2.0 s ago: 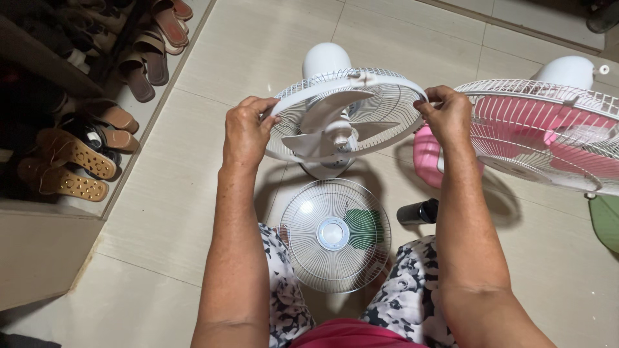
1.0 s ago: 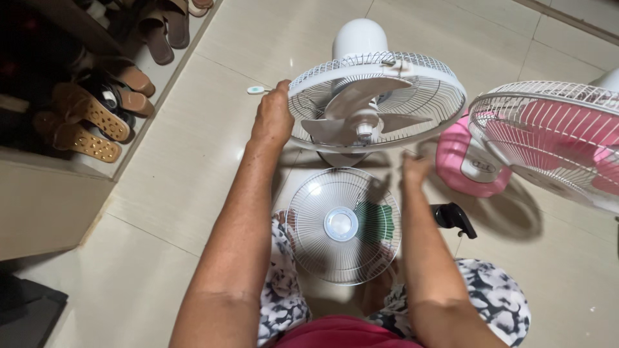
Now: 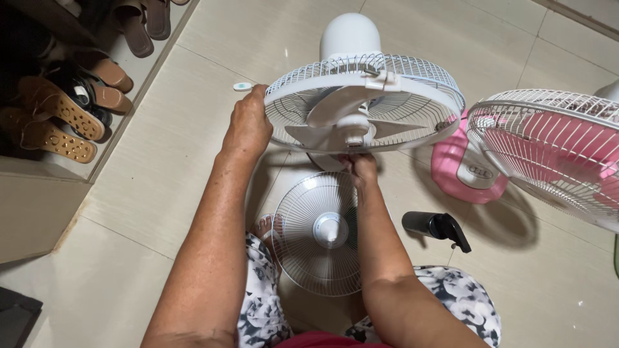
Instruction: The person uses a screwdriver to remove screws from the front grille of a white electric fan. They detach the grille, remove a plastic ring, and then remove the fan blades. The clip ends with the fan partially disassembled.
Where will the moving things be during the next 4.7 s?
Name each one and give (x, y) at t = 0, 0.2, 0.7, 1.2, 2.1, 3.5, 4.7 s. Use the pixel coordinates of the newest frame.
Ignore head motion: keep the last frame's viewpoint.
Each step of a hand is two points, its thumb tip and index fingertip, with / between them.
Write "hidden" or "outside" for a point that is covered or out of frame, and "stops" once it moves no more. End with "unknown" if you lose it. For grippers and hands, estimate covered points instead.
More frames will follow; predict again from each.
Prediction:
white plastic grille ring: (363, 114) (366, 113) (360, 114) (359, 118) (352, 127) (360, 128) (357, 116)
left hand: (257, 110)/(268, 89) (259, 112)/(268, 91) (258, 116)/(267, 88) (262, 117)/(269, 90) (294, 115)/(304, 81) (296, 131)/(295, 98) (257, 116)/(258, 112)
right hand: (351, 150)/(349, 146) (360, 149)/(358, 144) (445, 129)/(443, 123) (455, 87)/(456, 74) (430, 88)/(426, 73) (457, 95)/(457, 85) (451, 106)/(453, 98)

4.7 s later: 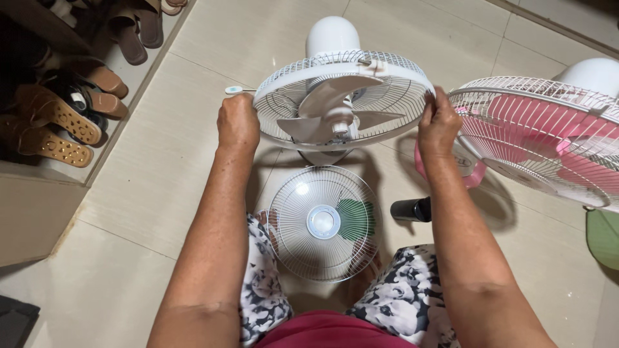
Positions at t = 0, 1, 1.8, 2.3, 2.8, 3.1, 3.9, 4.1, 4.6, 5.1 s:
white plastic grille ring: (343, 107) (340, 116) (347, 124) (341, 124) (338, 126) (346, 119) (373, 137) (362, 157) (351, 114) (348, 102)
left hand: (252, 109)/(253, 105) (279, 141)/(277, 142) (310, 147)/(304, 139) (313, 150)/(314, 145) (314, 148)/(313, 146) (314, 148)/(311, 146) (308, 149)/(304, 142) (294, 145)/(297, 140) (300, 147)/(297, 141) (292, 142)/(289, 138)
right hand: (428, 97)/(428, 89) (360, 142)/(361, 139) (340, 146)/(336, 145) (335, 141)/(332, 140) (335, 141)/(333, 139) (336, 145)/(329, 145) (329, 147)/(327, 143) (330, 147)/(330, 146) (335, 142)/(331, 140) (363, 141)/(363, 136)

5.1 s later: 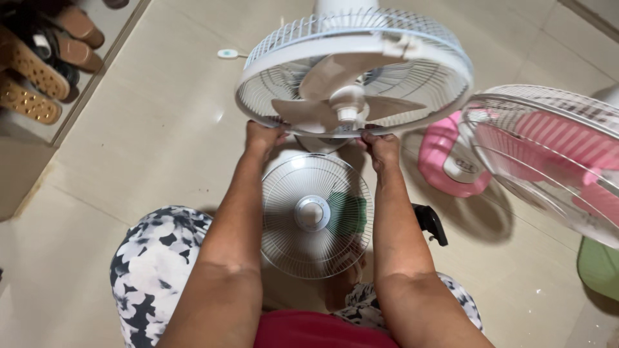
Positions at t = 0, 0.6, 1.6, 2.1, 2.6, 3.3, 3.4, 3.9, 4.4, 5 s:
white plastic grille ring: (354, 87) (357, 92) (362, 108) (366, 104) (355, 132) (362, 108) (361, 108) (357, 101) (352, 97) (347, 100)
left hand: (285, 127)/(282, 121) (256, 102)/(251, 95) (354, 52)/(359, 43) (348, 62)/(365, 38) (345, 68)/(364, 46) (257, 83)/(265, 59) (257, 88)/(260, 76) (253, 90)/(255, 87) (244, 100)/(247, 96) (246, 108)/(245, 108)
right hand: (366, 134)/(366, 128) (446, 105)/(444, 101) (425, 66)/(420, 52) (427, 68)/(417, 53) (422, 72)/(415, 61) (456, 103)/(460, 92) (454, 110)/(454, 104) (440, 119)/(439, 118) (402, 129)/(400, 129) (359, 133)/(361, 132)

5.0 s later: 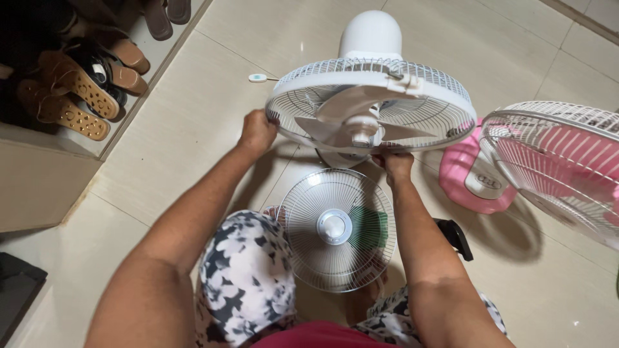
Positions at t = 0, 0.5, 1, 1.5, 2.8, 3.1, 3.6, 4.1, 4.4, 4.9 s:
white plastic grille ring: (370, 114) (369, 118) (373, 119) (386, 126) (383, 124) (384, 123) (379, 132) (352, 139) (349, 163) (340, 170)
left hand: (274, 122)/(272, 122) (291, 132)/(290, 128) (313, 139)/(314, 133) (318, 144)/(320, 140) (320, 140)/(319, 131) (323, 146)/(324, 137) (323, 147)/(323, 138) (294, 141)/(293, 80) (385, 170)/(386, 135) (345, 165)/(354, 141)
right hand: (382, 146)/(383, 146) (355, 149)/(357, 140) (342, 146)/(339, 142) (342, 147)/(341, 144) (349, 141)/(348, 135) (347, 135)/(342, 137) (357, 147)/(350, 147) (353, 171)/(354, 165) (334, 190)/(334, 182) (391, 205)/(394, 206)

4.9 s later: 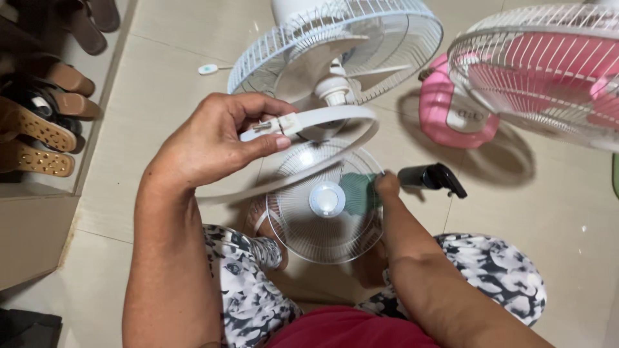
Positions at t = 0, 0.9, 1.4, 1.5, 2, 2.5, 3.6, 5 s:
white plastic grille ring: (288, 155) (330, 146) (311, 136) (307, 145) (313, 147) (282, 137) (243, 107) (192, 137)
round wire front grille: (327, 200) (289, 183) (247, 186) stops
orange-handled screwdriver: hidden (337, 192) (331, 202) (340, 205) (482, 158) (408, 27) (401, 96) (265, 173)
white electric fan: (329, 60) (329, 60) (329, 60) (329, 60) (329, 60) (317, 67) (302, 112) (302, 112)
left hand: (290, 148)/(295, 119) (343, 153)/(352, 117) (331, 150)/(338, 121) (336, 150)/(339, 114) (321, 114)/(314, 89) (295, 93)/(291, 75) (278, 125)/(289, 123) (134, 88)/(183, 90)
right hand: (378, 170)/(381, 170) (333, 188)/(332, 193) (327, 208)/(332, 205) (335, 208)/(341, 204) (477, 174)/(471, 154) (381, 42)/(382, 0) (352, 106)/(346, 108) (276, 178)/(265, 183)

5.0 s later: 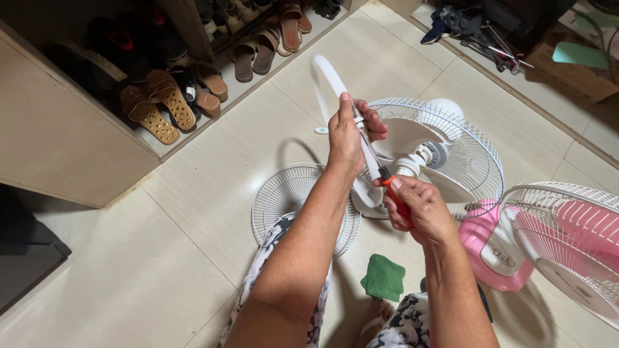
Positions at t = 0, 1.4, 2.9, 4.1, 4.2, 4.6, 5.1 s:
white plastic grille ring: (348, 135) (345, 133) (362, 143) (375, 143) (376, 147) (368, 139) (369, 138)
orange-handled screwdriver: (385, 176) (385, 174) (433, 178) (428, 177) (431, 175) (426, 171) (419, 176)
left hand: (342, 95)/(364, 109) (354, 97)/(379, 106) (410, 128)/(423, 118) (404, 125)/(420, 122) (401, 122)/(419, 120) stops
right hand: (394, 181)/(377, 184) (394, 174)/(373, 177) (440, 193)/(440, 178) (432, 191)/(432, 182) (427, 191)/(443, 180) (429, 185)/(434, 180) (424, 183)/(414, 182)

